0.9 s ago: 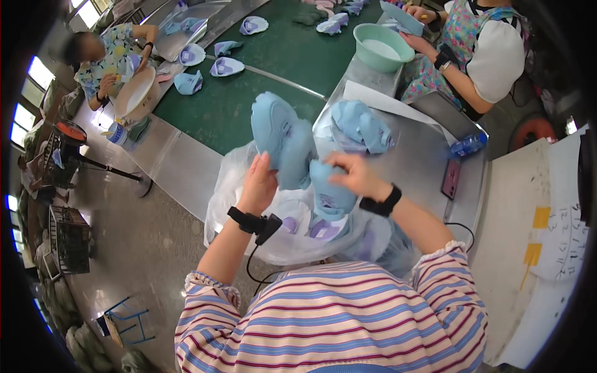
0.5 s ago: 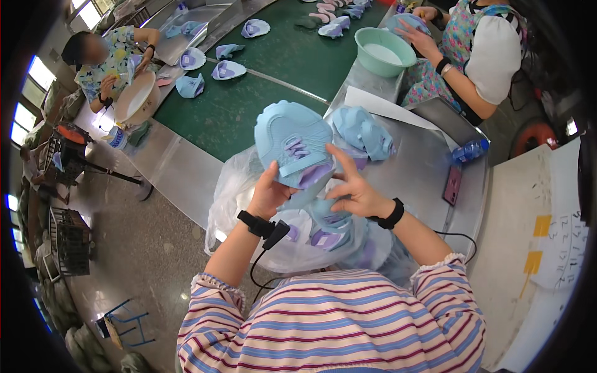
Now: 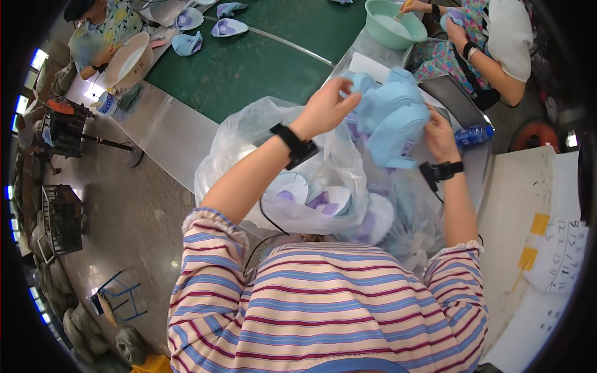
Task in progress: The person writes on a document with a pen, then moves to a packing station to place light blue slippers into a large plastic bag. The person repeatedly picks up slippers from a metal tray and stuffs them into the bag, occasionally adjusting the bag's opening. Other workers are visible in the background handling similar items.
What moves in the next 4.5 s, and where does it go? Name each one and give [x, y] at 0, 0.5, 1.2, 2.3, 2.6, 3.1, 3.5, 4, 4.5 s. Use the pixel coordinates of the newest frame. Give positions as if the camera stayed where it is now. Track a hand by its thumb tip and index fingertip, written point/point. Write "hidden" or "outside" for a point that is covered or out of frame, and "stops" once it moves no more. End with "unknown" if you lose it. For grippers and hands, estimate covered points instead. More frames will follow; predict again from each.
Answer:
translucent white plastic bag: [275, 168] [275, 168] [272, 189] [262, 202] [262, 202] [285, 197] [316, 171] [256, 182] [267, 164]
stack of light blue shoe uppers: [392, 110] [415, 126] [427, 143] [427, 143] [427, 143] hidden hidden hidden hidden
bunch of blue and purple shoe uppers: [287, 189] [282, 194] [333, 144] [397, 156] [350, 155] [429, 130] [417, 122] [274, 140] [167, 50]
bunch of blue and purple shoe uppers: [329, 200] [329, 200] [284, 190] [286, 111] [334, 110] hidden hidden hidden hidden
left hand: [357, 94]/[351, 97] [302, 214]/[304, 193] [276, 205]/[275, 202] [260, 121]/[260, 108] [291, 169]/[276, 125] [303, 161]/[301, 149] [364, 210]/[375, 187] [259, 156]/[265, 141] [169, 62]/[162, 65]
right hand: [426, 121]/[421, 104] [455, 114]/[443, 98] [352, 130]/[355, 123] [409, 130]/[393, 120] [373, 132]/[363, 129] [449, 122]/[442, 120] [448, 97]/[427, 94] [321, 133]/[312, 129] [337, 163]/[320, 164]

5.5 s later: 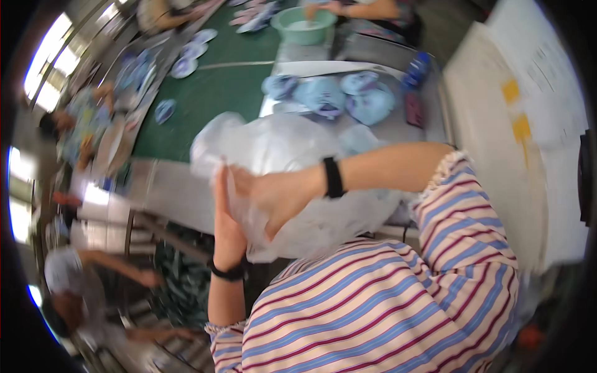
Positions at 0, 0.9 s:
translucent white plastic bag: [294, 182] [463, 301]
left hand: [238, 205]/[221, 169] [414, 261]/[433, 224]
right hand: [264, 215]/[231, 166] [489, 319]/[491, 308]

